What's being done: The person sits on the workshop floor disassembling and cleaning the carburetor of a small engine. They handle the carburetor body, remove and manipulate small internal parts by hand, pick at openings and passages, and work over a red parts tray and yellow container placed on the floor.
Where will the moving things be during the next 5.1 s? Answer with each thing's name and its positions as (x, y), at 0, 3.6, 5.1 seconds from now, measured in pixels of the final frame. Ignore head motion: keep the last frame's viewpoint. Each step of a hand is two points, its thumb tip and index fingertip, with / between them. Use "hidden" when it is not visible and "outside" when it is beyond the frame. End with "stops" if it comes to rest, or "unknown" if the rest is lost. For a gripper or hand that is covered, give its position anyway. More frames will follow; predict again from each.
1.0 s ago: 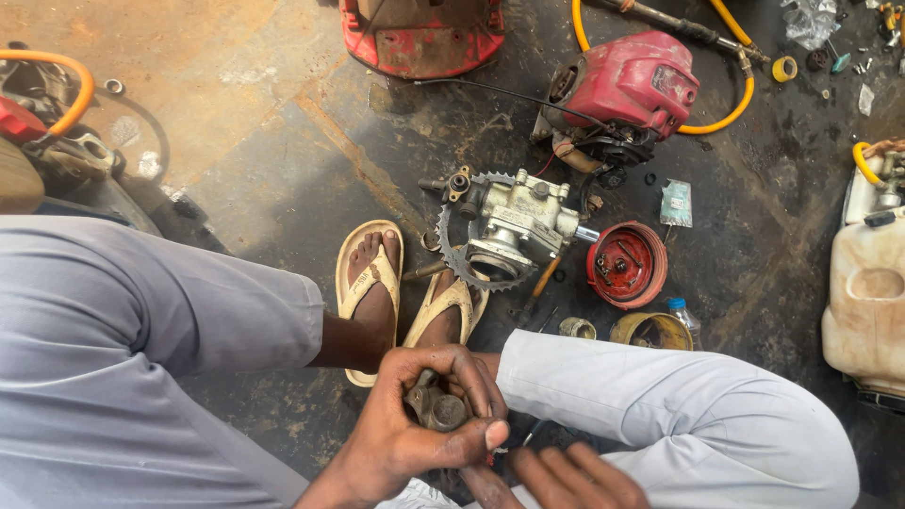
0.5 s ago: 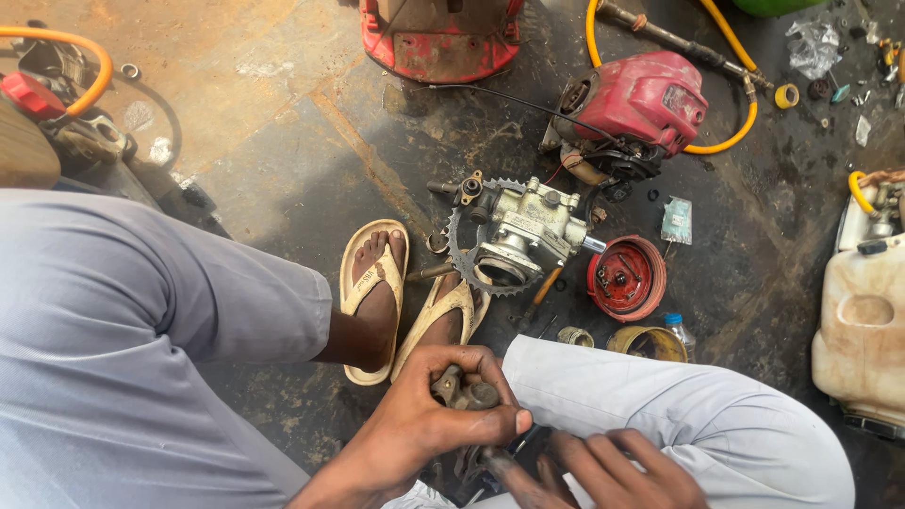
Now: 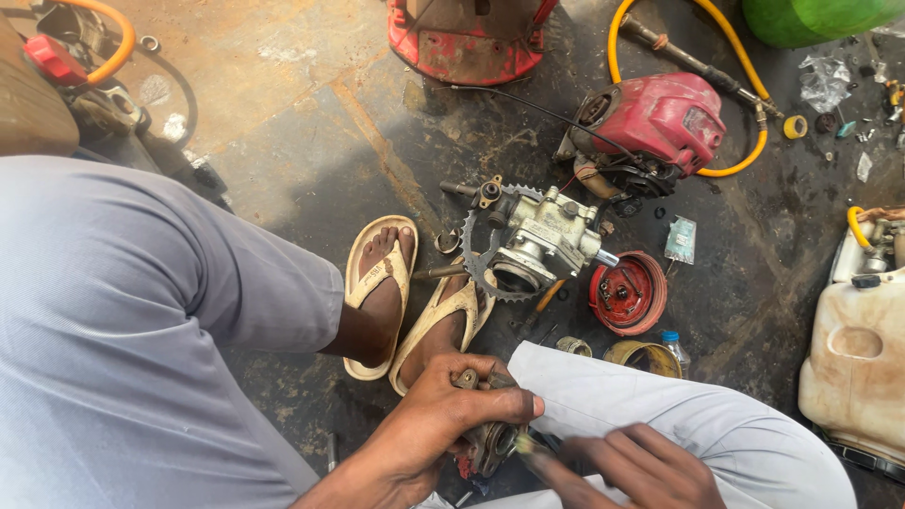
dark metal valve housing: (478, 410) hidden (498, 370)
red and black rag: (488, 450) (654, 483) (576, 460)
right hand: (573, 470)/(541, 446) (541, 452)/(551, 447) (428, 378)/(424, 368)

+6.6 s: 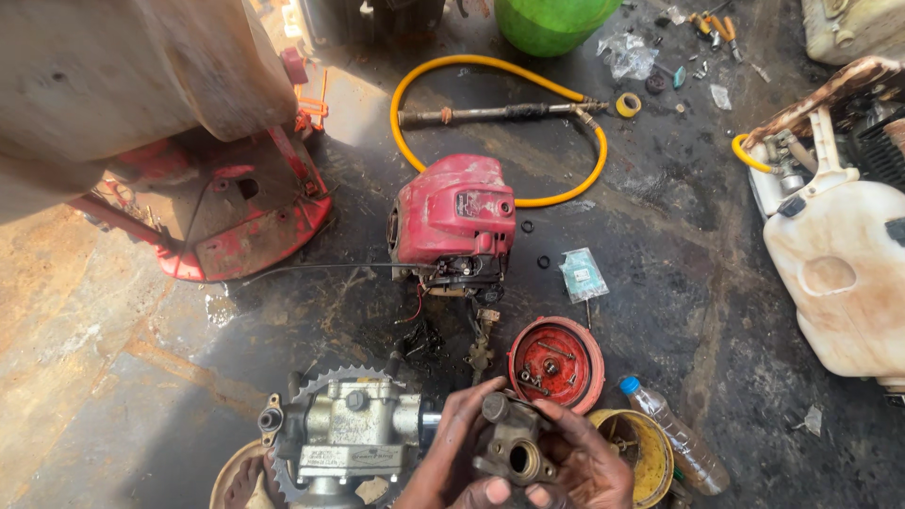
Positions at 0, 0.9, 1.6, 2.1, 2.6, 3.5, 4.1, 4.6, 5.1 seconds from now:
dark metal valve housing: (513, 441) (510, 446) (506, 453) (517, 450) (511, 434) (474, 428) (444, 428) (430, 438) (431, 437)
left hand: (499, 470)/(497, 380) (488, 476)/(495, 429) (469, 491)/(465, 406) (470, 476)/(500, 421) (416, 412)/(409, 379) (402, 394)/(390, 370) (396, 403)/(383, 377) (388, 412)/(378, 387) (390, 406)/(377, 390)
right hand: (530, 481)/(543, 403) (545, 413)/(532, 396) (523, 436)/(507, 410) (537, 431)/(524, 394) (501, 418)/(512, 392) (452, 419)/(453, 402) (424, 423)/(431, 409) (417, 416)/(419, 412) (420, 410)/(422, 413)

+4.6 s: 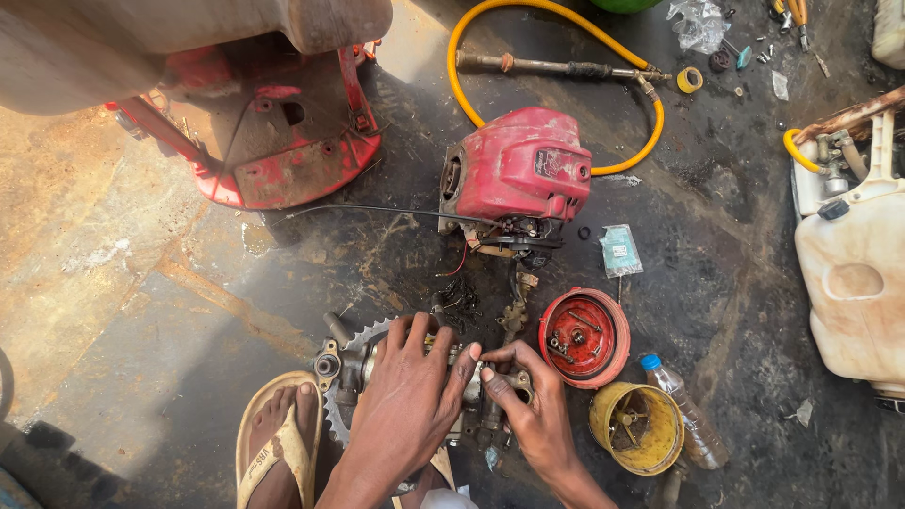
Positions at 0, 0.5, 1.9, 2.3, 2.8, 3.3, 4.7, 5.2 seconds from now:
dark metal valve housing: (503, 396) (499, 395) (517, 379) stops
small round metal valve: hidden hidden (584, 333) (588, 346) (526, 373) hidden (534, 384) (534, 382)
left hand: (468, 367)/(453, 341) (469, 362)/(450, 344) (467, 337)/(462, 295) (498, 407)/(504, 334) (496, 428)/(514, 352) (492, 426)/(505, 351) (505, 431)/(538, 339) (507, 429)/(536, 340)
right hand: (486, 373)/(485, 369) (484, 367)/(482, 370) (588, 342)/(580, 312) (579, 359)/(581, 335) (526, 405)/(528, 373) (538, 392)/(541, 361) (538, 399)/(541, 376) (536, 398)/(539, 376)

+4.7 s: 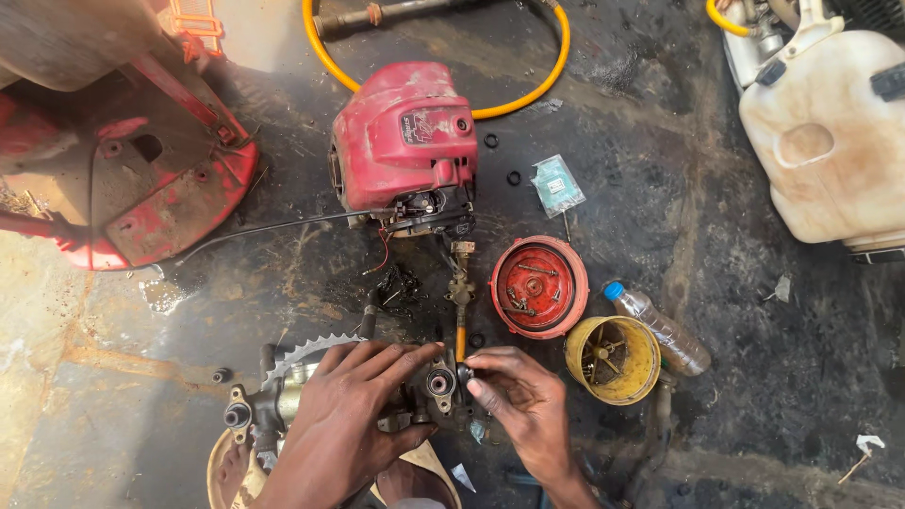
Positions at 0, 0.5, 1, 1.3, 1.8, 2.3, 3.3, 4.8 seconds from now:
metal valve housing with brass flange: (249, 416) (249, 416) (249, 416) (249, 416) (249, 416) (249, 416) (248, 411) (279, 429)
small round metal valve: (465, 372) (464, 372) (469, 365) (475, 363) (485, 360) (494, 358) hidden hidden
left hand: (428, 443)/(440, 336) (429, 441)/(438, 338) (428, 433)/(416, 307) (278, 406)/(286, 313) (220, 476)/(208, 370) (214, 447)/(199, 370) (246, 427)/(236, 376) (289, 450)/(273, 384)
right hand: (473, 386)/(472, 361) (469, 388)/(467, 363) (483, 376)/(474, 353) (507, 363)/(499, 348) (502, 383)/(497, 355) (498, 375)/(490, 352) (465, 387)/(462, 373) (470, 350)/(472, 316)

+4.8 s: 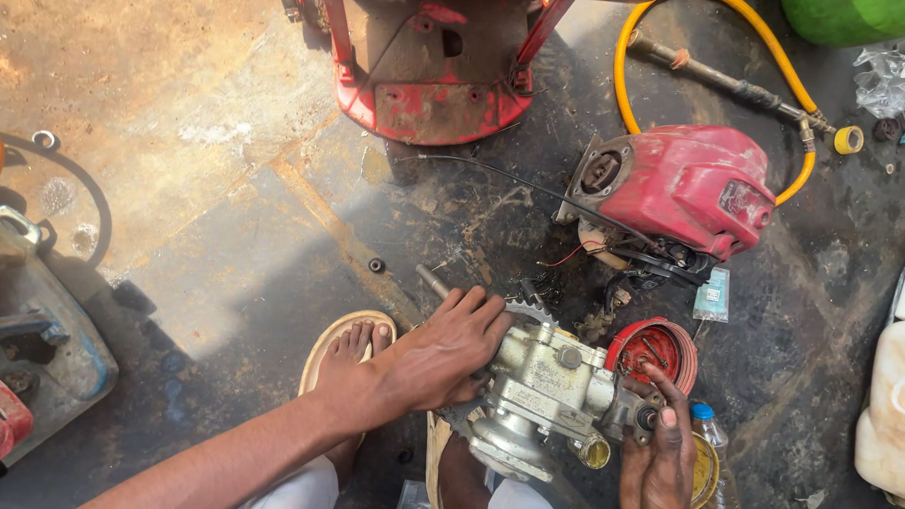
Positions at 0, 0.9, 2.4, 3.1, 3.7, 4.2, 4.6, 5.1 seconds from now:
dark metal valve housing: (633, 414) (619, 402) (619, 395) (619, 391) (622, 385) (629, 386) stops
metal valve housing with brass flange: (474, 361) (465, 351) (468, 360) (457, 355) (409, 339) (414, 352) (512, 464) (538, 395)
silver pump body: (544, 389) (530, 382) (530, 379) (529, 379) (529, 376) (551, 370) stops
left hand: (470, 382)/(496, 322) (453, 370)/(480, 314) (453, 370)/(485, 314) (455, 362)/(467, 322) (424, 359)/(423, 315) (432, 383)/(436, 330) (515, 455)/(552, 402) (533, 449)/(560, 384)
right hand: (675, 406)/(652, 370) (650, 397)/(638, 377) (651, 387)/(639, 368) (649, 385)/(640, 365) (653, 378)/(644, 353) (688, 394)/(672, 369) (606, 472)/(582, 352) (558, 438)/(540, 341)

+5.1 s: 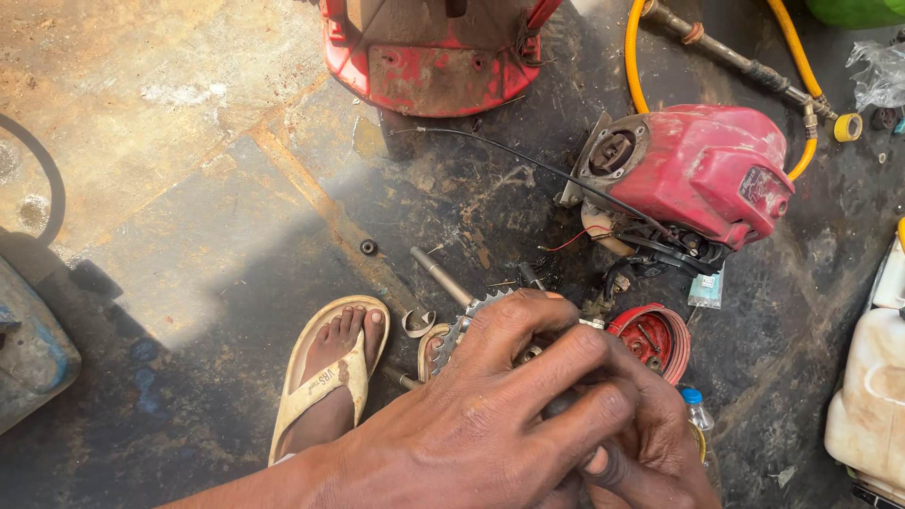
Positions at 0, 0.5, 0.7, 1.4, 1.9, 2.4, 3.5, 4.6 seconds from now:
metal valve housing with brass flange: (566, 403) (569, 438) (538, 417) (422, 307) (446, 365) (469, 387) (509, 423) (533, 440)
left hand: (571, 472)/(608, 403) (604, 507)/(644, 334) (634, 494)/(600, 296) (468, 341)/(467, 308) (466, 396)/(465, 353) (494, 424)/(499, 371) (523, 484)/(532, 428) outside/(546, 450)
right hand: (591, 454)/(558, 338) (616, 455)/(565, 339) (571, 464)/(537, 337) (773, 495)/(799, 488) (610, 472)/(604, 439) (602, 459)/(607, 446) (593, 436)/(604, 413) (590, 419)/(619, 418)

